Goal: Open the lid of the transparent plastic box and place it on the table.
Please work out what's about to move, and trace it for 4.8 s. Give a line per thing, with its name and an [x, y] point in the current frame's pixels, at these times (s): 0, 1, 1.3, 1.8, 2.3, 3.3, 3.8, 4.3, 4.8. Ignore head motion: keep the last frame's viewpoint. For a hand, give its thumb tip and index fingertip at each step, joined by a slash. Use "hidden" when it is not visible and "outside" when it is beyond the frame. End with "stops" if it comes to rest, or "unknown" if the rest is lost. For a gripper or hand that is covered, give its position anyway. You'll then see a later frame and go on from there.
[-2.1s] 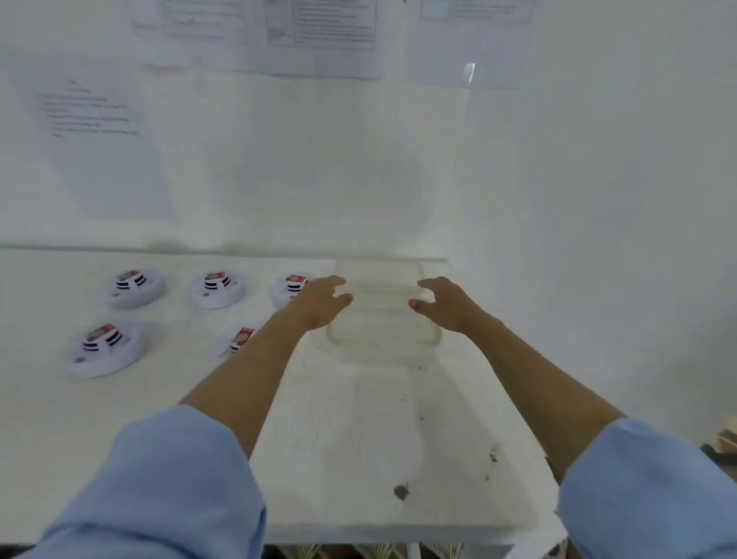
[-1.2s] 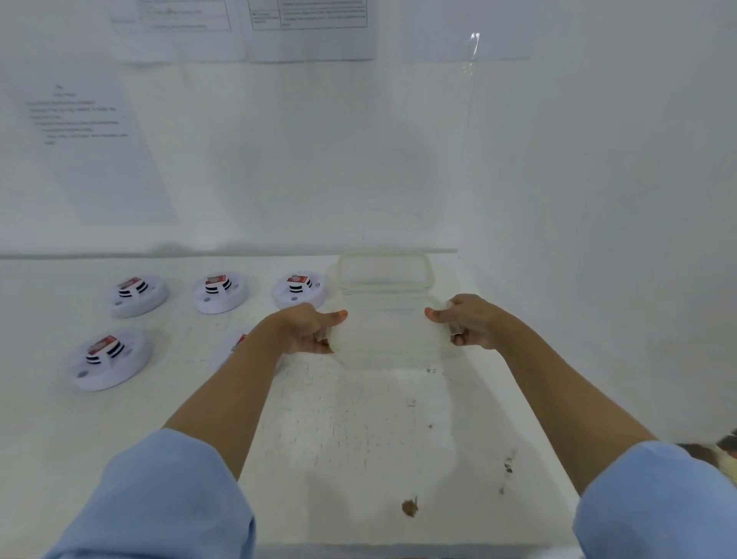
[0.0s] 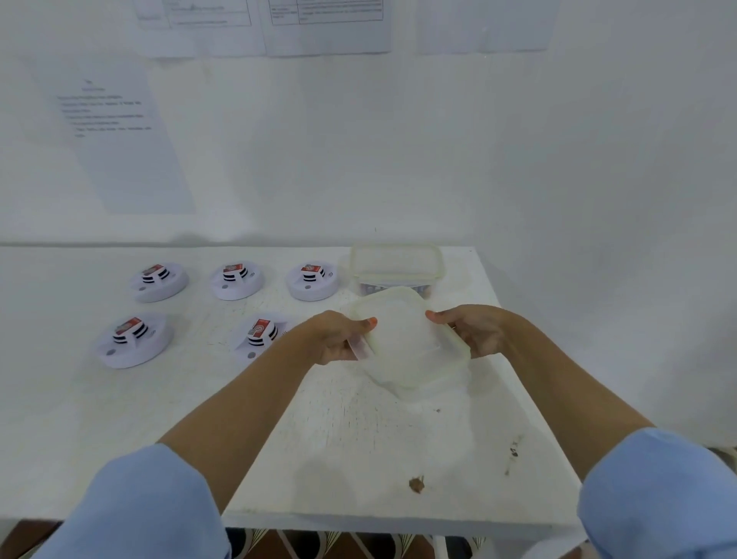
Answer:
clear lid with green rim: [404, 333] [395, 315] [394, 312] [397, 300] [395, 398] [392, 393] [395, 405] stops
clear plastic box: [409, 356] [395, 333] stops
left hand: [377, 326]/[371, 336] [355, 311]/[347, 321] [332, 313]/[329, 312] [315, 314]/[319, 296] [302, 405]/[310, 415] [328, 404]/[337, 380] [344, 277]/[340, 275] [363, 260]/[366, 250] [364, 242]/[360, 236]
right hand: [422, 320]/[420, 334] [443, 318]/[450, 312] [458, 312]/[459, 304] [475, 318]/[470, 302] [474, 424]/[467, 424] [450, 404]/[441, 390] [447, 274]/[449, 269] [429, 264]/[425, 249] [423, 265]/[419, 237]

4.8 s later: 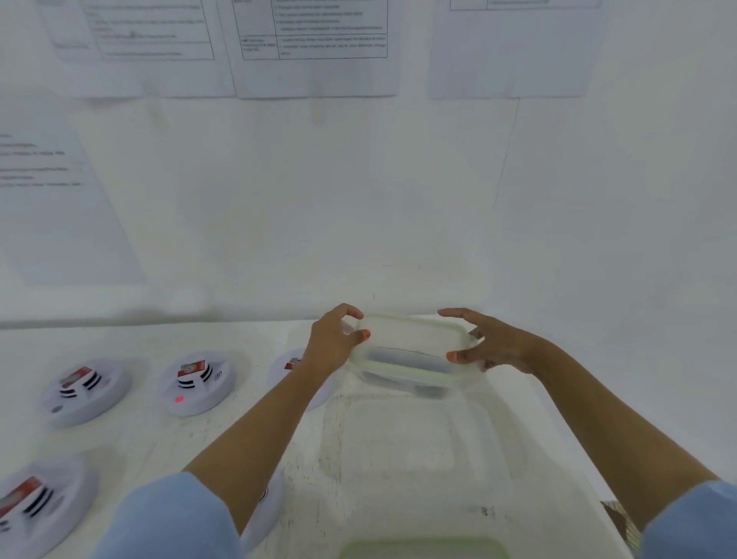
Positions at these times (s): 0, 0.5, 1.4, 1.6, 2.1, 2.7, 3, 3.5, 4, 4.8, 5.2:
clear lid with green rim: [412, 347] [414, 345] [415, 345] [416, 346] [415, 346] [412, 344] [410, 343] [403, 343] [400, 336] [414, 360] [431, 387]
left hand: [367, 327]/[361, 317] [373, 333]/[337, 315] [386, 339]/[362, 309] [386, 338]/[355, 309] [397, 350]/[359, 322] [405, 353]/[353, 317] [390, 341]/[336, 288] [347, 333]/[309, 304] [346, 342]/[310, 308] [335, 387]/[338, 343] [331, 405]/[336, 368]
right hand: [446, 359]/[436, 317] [428, 337]/[424, 305] [428, 343]/[415, 309] [428, 342]/[416, 302] [427, 334]/[416, 304] [425, 332]/[423, 283] [416, 321]/[434, 277] [445, 325]/[456, 288] [455, 329]/[466, 294] [497, 365]/[491, 310] [522, 398]/[523, 326]

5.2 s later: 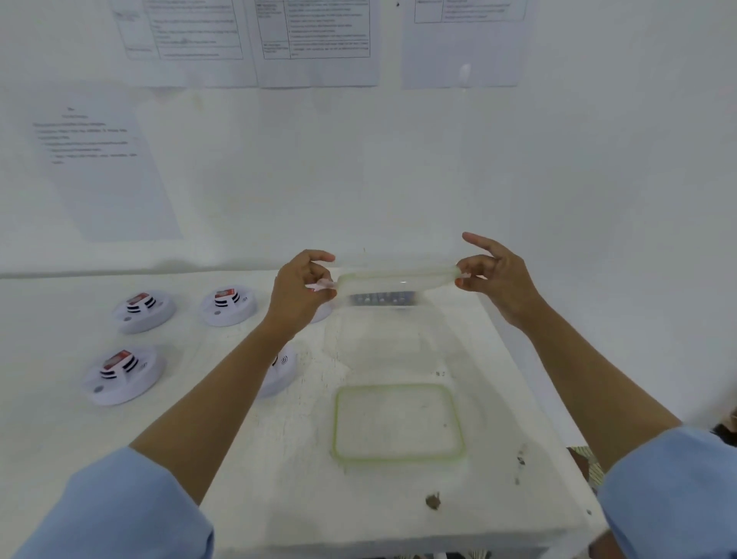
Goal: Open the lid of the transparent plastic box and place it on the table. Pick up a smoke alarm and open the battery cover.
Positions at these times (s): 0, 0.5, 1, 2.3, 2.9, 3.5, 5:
clear lid with green rim: [397, 279] [402, 385] [403, 429] [401, 394] [401, 387] stops
white round smoke alarm: [276, 369] [276, 369] [276, 369] [276, 369] [276, 369] [263, 365] [397, 266]
left hand: [331, 293]/[334, 263] [316, 384]/[327, 358] [297, 443]/[347, 423] [336, 406]/[350, 382] [279, 363]/[269, 322] [247, 394]/[260, 338] [417, 306]/[404, 267]
right hand: [458, 286]/[460, 240] [483, 400]/[480, 340] [506, 443]/[464, 396] [453, 398]/[442, 377] [363, 339]/[363, 295] [262, 384]/[268, 337] [409, 266]/[398, 252]

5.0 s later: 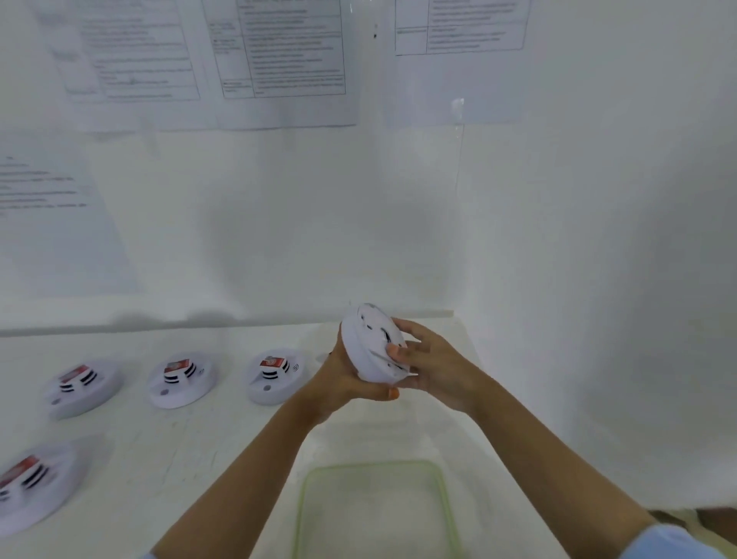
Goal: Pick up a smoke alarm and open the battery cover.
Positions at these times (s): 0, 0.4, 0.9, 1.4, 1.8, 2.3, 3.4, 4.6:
white round smoke alarm: [375, 343] [370, 341] [360, 340] [355, 343] [350, 343] [346, 341] [346, 346] [283, 469]
white battery cover plate: [385, 339] [371, 337] [361, 337] [356, 339] [351, 340] [349, 337] [349, 343] [379, 537]
left hand: [399, 402]/[387, 339] [379, 396]/[357, 301] [369, 387]/[352, 307] [362, 390]/[350, 314] [353, 389]/[346, 314] [353, 391]/[344, 313] [350, 400]/[346, 316] [294, 556]/[286, 413]
right hand: [387, 350]/[377, 325] [372, 348]/[381, 314] [358, 360]/[362, 297] [360, 364]/[354, 324] [354, 364]/[349, 325] [355, 371]/[351, 325] [358, 370]/[342, 323] [356, 485]/[351, 449]

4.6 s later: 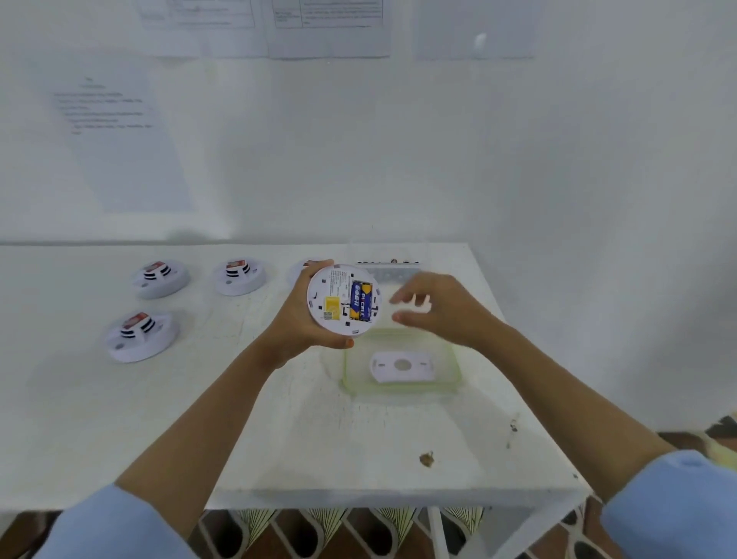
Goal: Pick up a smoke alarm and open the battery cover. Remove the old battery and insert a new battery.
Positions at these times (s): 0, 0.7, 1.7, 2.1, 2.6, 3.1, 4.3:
white round smoke alarm: [344, 300] [329, 260] [319, 246] [322, 249] [335, 246] [336, 245] [325, 235]
blue and yellow battery: [356, 300] [343, 259] [360, 291] [360, 301] stops
blue and yellow battery: [366, 302] [350, 261] [335, 246] [340, 249] [352, 248] [354, 244] [369, 303]
left hand: [355, 346]/[343, 268] [335, 298]/[329, 236] [328, 277]/[312, 226] [333, 282]/[317, 228] [344, 280]/[328, 225] [345, 279]/[329, 224] [336, 265]/[317, 214]
right hand: [392, 316]/[388, 298] [340, 270]/[341, 242] [360, 305]/[358, 282] [357, 270]/[360, 263] [344, 239]/[352, 235] [347, 236]/[357, 231] [363, 264]/[362, 253]

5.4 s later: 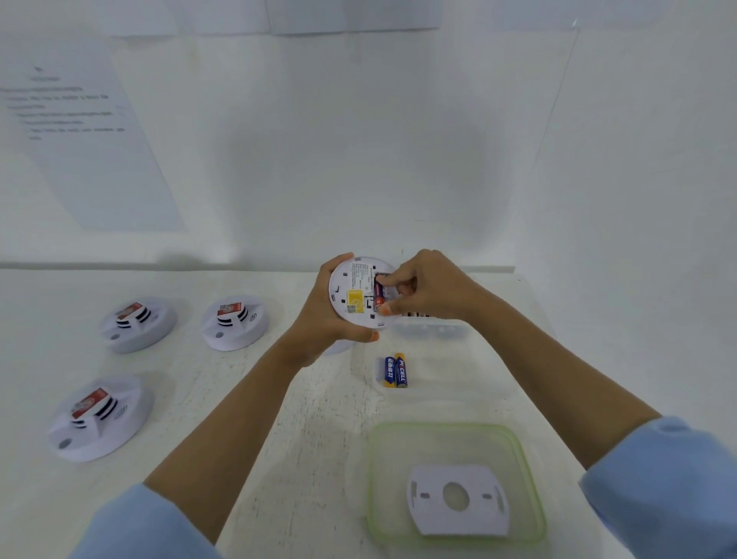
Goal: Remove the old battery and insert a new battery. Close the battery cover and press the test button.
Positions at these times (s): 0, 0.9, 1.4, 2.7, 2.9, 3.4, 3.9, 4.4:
white round smoke alarm: [364, 293] [348, 286] [345, 287] [363, 396] [360, 448] [351, 493] [360, 456] [380, 438]
white battery cover plate: [457, 499] [457, 499] [457, 499] [457, 499] [457, 499] [454, 494] [453, 488] [453, 481]
dark blue and red battery: [379, 293] [359, 286] [357, 286] [378, 397] [377, 448] [368, 494] [376, 457] [397, 440]
black battery: hidden hidden [390, 264] [392, 399] [393, 449] [387, 496] [393, 460] [413, 443]
left hand: [378, 341]/[361, 262] [361, 329]/[340, 260] [359, 330]/[336, 260] [373, 480]/[358, 347] [375, 540]/[355, 387] outside/[347, 427] [365, 546]/[358, 402] [387, 525]/[375, 385]
right hand: [377, 309]/[375, 286] [398, 318]/[392, 298] [387, 290]/[394, 257] [410, 428]/[399, 357] [451, 517]/[431, 438] [457, 524]/[444, 450] [454, 516]/[432, 444] [454, 518]/[442, 442]

